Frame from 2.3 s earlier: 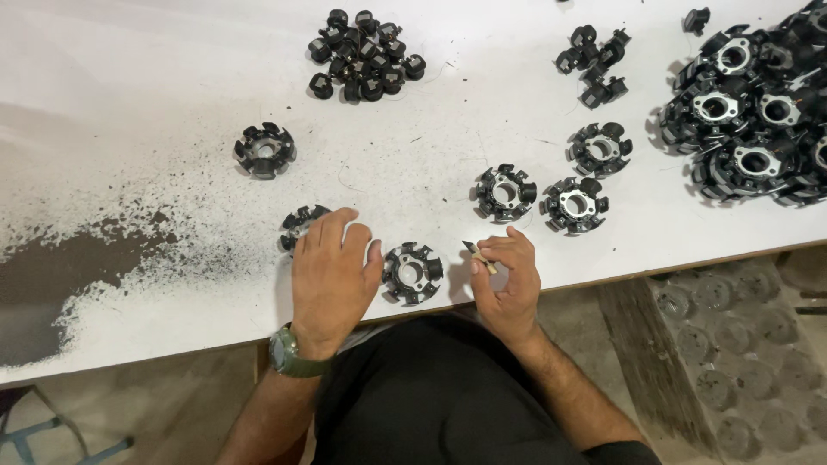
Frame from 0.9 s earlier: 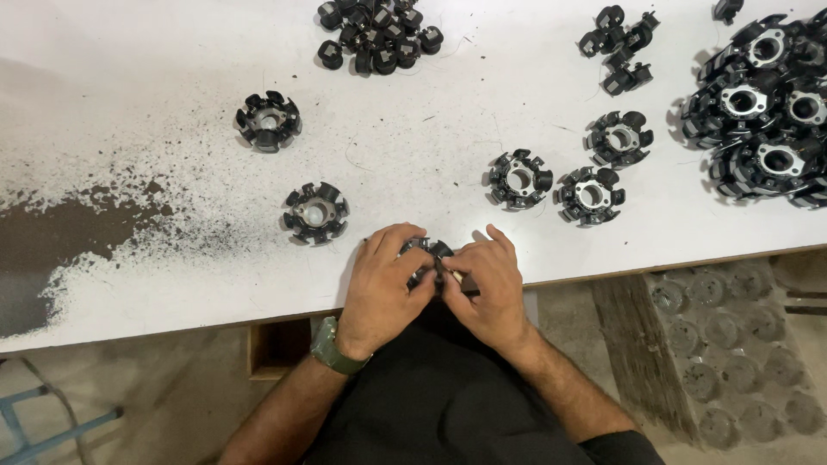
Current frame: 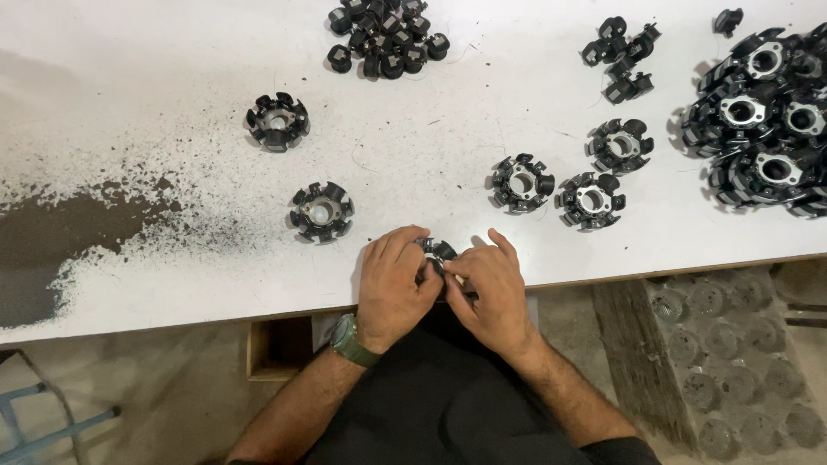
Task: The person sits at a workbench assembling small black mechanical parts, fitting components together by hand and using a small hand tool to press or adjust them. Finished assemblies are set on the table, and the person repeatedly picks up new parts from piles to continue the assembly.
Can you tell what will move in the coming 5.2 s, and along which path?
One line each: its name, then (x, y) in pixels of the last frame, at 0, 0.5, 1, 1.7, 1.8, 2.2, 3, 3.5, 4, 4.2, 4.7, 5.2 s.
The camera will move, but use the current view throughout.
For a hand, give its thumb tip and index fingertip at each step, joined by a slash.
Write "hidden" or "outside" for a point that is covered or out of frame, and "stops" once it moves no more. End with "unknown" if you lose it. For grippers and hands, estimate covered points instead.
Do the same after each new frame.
black stator ring with metal hub: (432, 265) (427, 269) (424, 269) (430, 272) (431, 272) (434, 274) (437, 268) (441, 264) (504, 231) (509, 224) stops
black stator ring with metal hub: (320, 211) (320, 211) (320, 211) (320, 211) (320, 211) (320, 211) (320, 211) (320, 211) (320, 211) (344, 212) (381, 233) (379, 232)
small blade tool with pale handle: (457, 278) (465, 268) (461, 269) (458, 278) (457, 278) (461, 282) (457, 284) (458, 280) (511, 234) (518, 229) stops
left hand: (429, 267)/(420, 265) (418, 254)/(418, 242) (415, 261)/(414, 248) (421, 257)/(418, 249) (420, 259)/(417, 251) (419, 271)/(418, 255) (425, 272)/(422, 261) (427, 272)/(424, 261) (319, 225)/(259, 195) (386, 231)/(330, 178) (428, 265)/(379, 211) (405, 252)/(383, 234)
right hand: (450, 278)/(449, 267) (457, 267)/(460, 255) (450, 266)/(455, 255) (446, 276)/(450, 267) (446, 276)/(449, 266) (450, 280)/(451, 270) (444, 281)/(449, 273) (444, 279)/(448, 270) (503, 236)/(508, 227) (510, 228)/(515, 217) (518, 231)/(525, 220) (515, 233)/(522, 223)

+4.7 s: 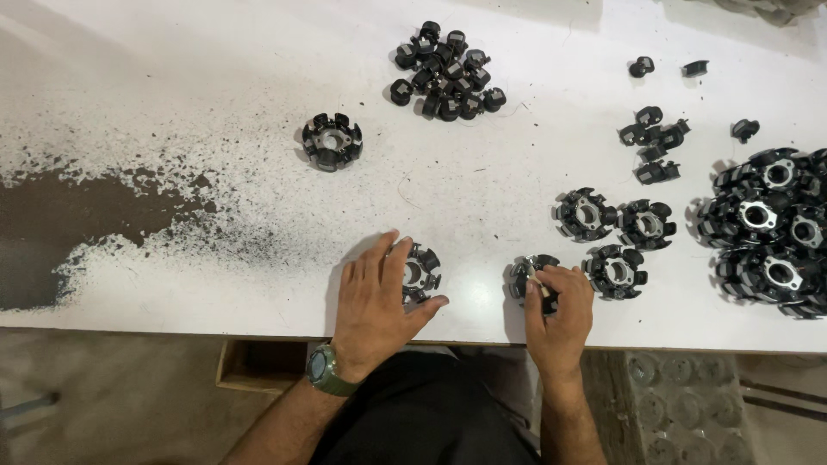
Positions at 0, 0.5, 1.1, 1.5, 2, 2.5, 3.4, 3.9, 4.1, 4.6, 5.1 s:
black stator ring with metal hub: (412, 271) (410, 271) (450, 291) (457, 292) (450, 294) (450, 294) (451, 291) (444, 298) stops
small blade tool with pale handle: (539, 285) (538, 288) (471, 303) (468, 304) (468, 315) (468, 313) (472, 313) (482, 308) (472, 307) stops
left hand: (439, 305)/(403, 244) (420, 288)/(402, 267) (448, 294)/(437, 286) (424, 289)/(424, 271) (439, 306)/(435, 286) (441, 303)/(441, 289) (446, 299)/(442, 292) (422, 286)/(416, 261) (432, 288)/(436, 270) (421, 290)/(424, 277) (421, 301)/(427, 289)
right hand: (531, 285)/(540, 277) (528, 288)/(537, 279) (464, 306)/(472, 296) (460, 307)/(466, 298) (457, 317)/(466, 304) (459, 312)/(466, 300) (464, 309)/(470, 301) (471, 305)/(480, 298) (463, 302)/(470, 294) (456, 302)/(464, 292) (456, 302)/(464, 291)

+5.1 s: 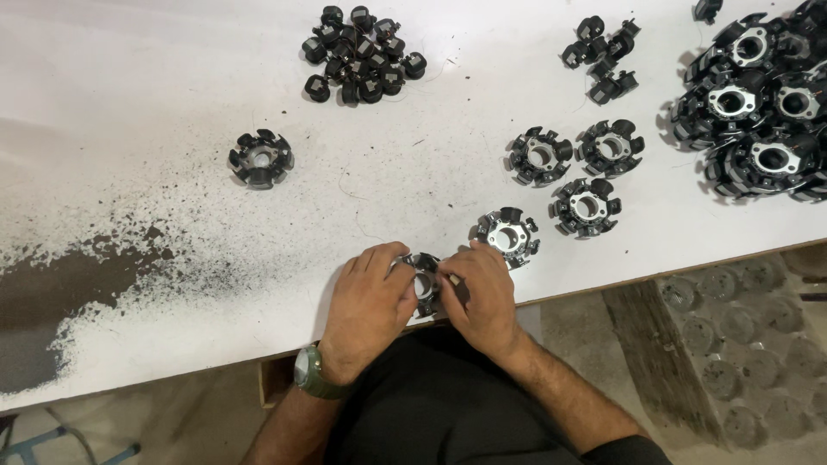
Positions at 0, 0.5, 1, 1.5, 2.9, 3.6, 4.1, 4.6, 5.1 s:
black stator ring with metal hub: (420, 282) (425, 280) (427, 281) (429, 275) (480, 219) stops
black stator ring with metal hub: (261, 158) (261, 158) (261, 158) (261, 158) (367, 273) (425, 277) stops
small blade tool with pale handle: (451, 278) (451, 286) (450, 287) (447, 287) (476, 259) (472, 267) (455, 285) stops
left hand: (407, 286)/(409, 273) (412, 271)/(409, 258) (411, 282)/(408, 270) (417, 283)/(414, 268) (390, 293)/(373, 211) (426, 285)/(419, 263) (424, 286)/(415, 270) (423, 282)/(419, 271) (426, 279)/(419, 277)
right hand: (442, 277)/(444, 266) (443, 286)/(442, 275) (441, 288)/(441, 277) (438, 289)/(436, 277) (471, 264)/(472, 251) (470, 272)/(473, 259) (447, 288)/(447, 274) stops

